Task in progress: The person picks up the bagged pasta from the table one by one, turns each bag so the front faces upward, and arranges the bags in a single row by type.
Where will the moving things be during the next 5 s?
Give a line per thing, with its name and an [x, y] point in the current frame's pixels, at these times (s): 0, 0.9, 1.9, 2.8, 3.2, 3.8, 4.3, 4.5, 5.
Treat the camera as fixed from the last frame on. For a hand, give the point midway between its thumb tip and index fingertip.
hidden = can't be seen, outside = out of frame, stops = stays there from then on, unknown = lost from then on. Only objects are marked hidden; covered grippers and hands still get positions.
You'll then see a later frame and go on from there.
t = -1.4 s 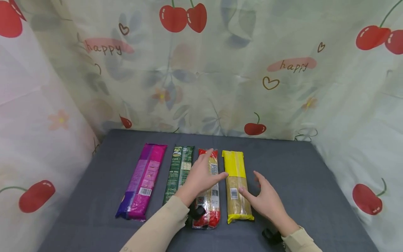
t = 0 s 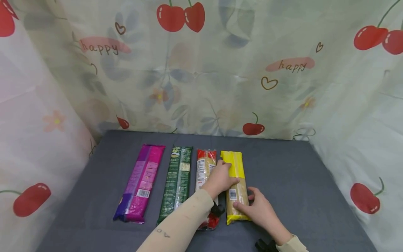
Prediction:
yellow spaghetti bag: [236, 186] [235, 186] [236, 183] [236, 171] [234, 169] [233, 173] [236, 176] [238, 173] [252, 165]
left hand: [234, 170] [234, 171] [232, 166] [228, 160] [227, 160] [226, 159] [231, 161] [234, 164] [244, 174]
right hand: [240, 192] [235, 193] [238, 186] [235, 183] [234, 185] [241, 181] [241, 182] [243, 179] [256, 170]

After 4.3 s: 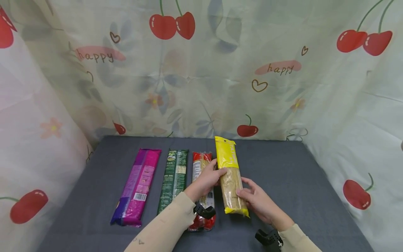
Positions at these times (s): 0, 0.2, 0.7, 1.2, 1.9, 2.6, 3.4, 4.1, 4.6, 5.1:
yellow spaghetti bag: [230, 176] [233, 173] [246, 164] [254, 166] [255, 167] stops
left hand: [226, 162] [229, 164] [239, 174] [249, 179] [254, 189] [244, 181] [203, 165] [200, 162] stops
right hand: [236, 182] [237, 179] [251, 170] [260, 169] [260, 168] [260, 164] [229, 175] [213, 190] [208, 198] [207, 197]

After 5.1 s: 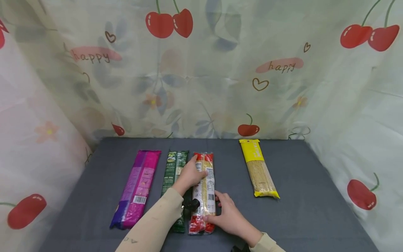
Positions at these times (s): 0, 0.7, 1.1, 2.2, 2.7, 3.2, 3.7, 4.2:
red spaghetti bag: [203, 192] [204, 190] [205, 188] [207, 183] [210, 174] [210, 164] [209, 168] [209, 169]
left hand: [202, 161] [203, 158] [204, 155] [199, 150] [200, 149] [200, 150] [203, 154] [201, 156]
right hand: [208, 199] [209, 198] [209, 194] [211, 187] [216, 179] [219, 176] [218, 180] [217, 181]

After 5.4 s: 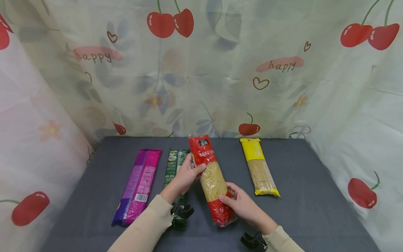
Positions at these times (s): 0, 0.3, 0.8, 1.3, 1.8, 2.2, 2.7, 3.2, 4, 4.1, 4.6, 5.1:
red spaghetti bag: [212, 180] [213, 179] [221, 173] [232, 167] [231, 166] [230, 167] stops
left hand: [203, 156] [205, 155] [216, 164] [225, 176] [226, 177] [225, 177] [223, 179] [222, 181] [183, 167] [180, 165] [178, 159] [176, 159]
right hand: [218, 188] [218, 186] [225, 180] [233, 173] [233, 171] [232, 171] [232, 175] [233, 175] [207, 176] [202, 179] [186, 197] [182, 200]

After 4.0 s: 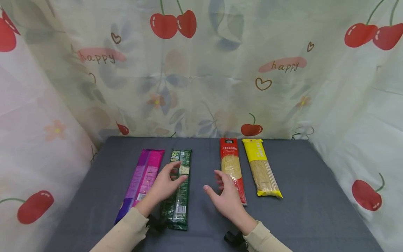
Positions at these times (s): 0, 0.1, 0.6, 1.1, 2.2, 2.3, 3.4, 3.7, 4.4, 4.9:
green spaghetti bag: [178, 188] [178, 188] [178, 188] [177, 188] [178, 187] [178, 187] [183, 180] [185, 180] [191, 165] [187, 164]
left hand: [185, 167] [182, 165] [180, 159] [178, 159] [177, 155] [176, 155] [175, 146] [178, 149] [184, 147] [183, 152]
right hand: [209, 176] [204, 179] [188, 197] [184, 200] [183, 201] [184, 201] [191, 189] [193, 187] [199, 180] [195, 184]

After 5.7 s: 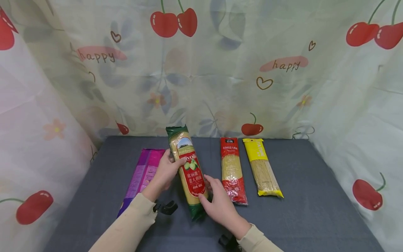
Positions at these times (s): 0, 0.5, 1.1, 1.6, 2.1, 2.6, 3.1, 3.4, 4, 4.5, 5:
green spaghetti bag: [190, 172] [192, 175] [198, 174] [200, 172] stops
left hand: [184, 152] [188, 152] [193, 158] [196, 158] [196, 159] [195, 169] [195, 169] [194, 169] [189, 169] [164, 161] [151, 159]
right hand: [200, 183] [200, 185] [203, 182] [207, 179] [207, 179] [206, 180] [206, 179] [205, 179] [201, 179] [182, 182] [163, 194]

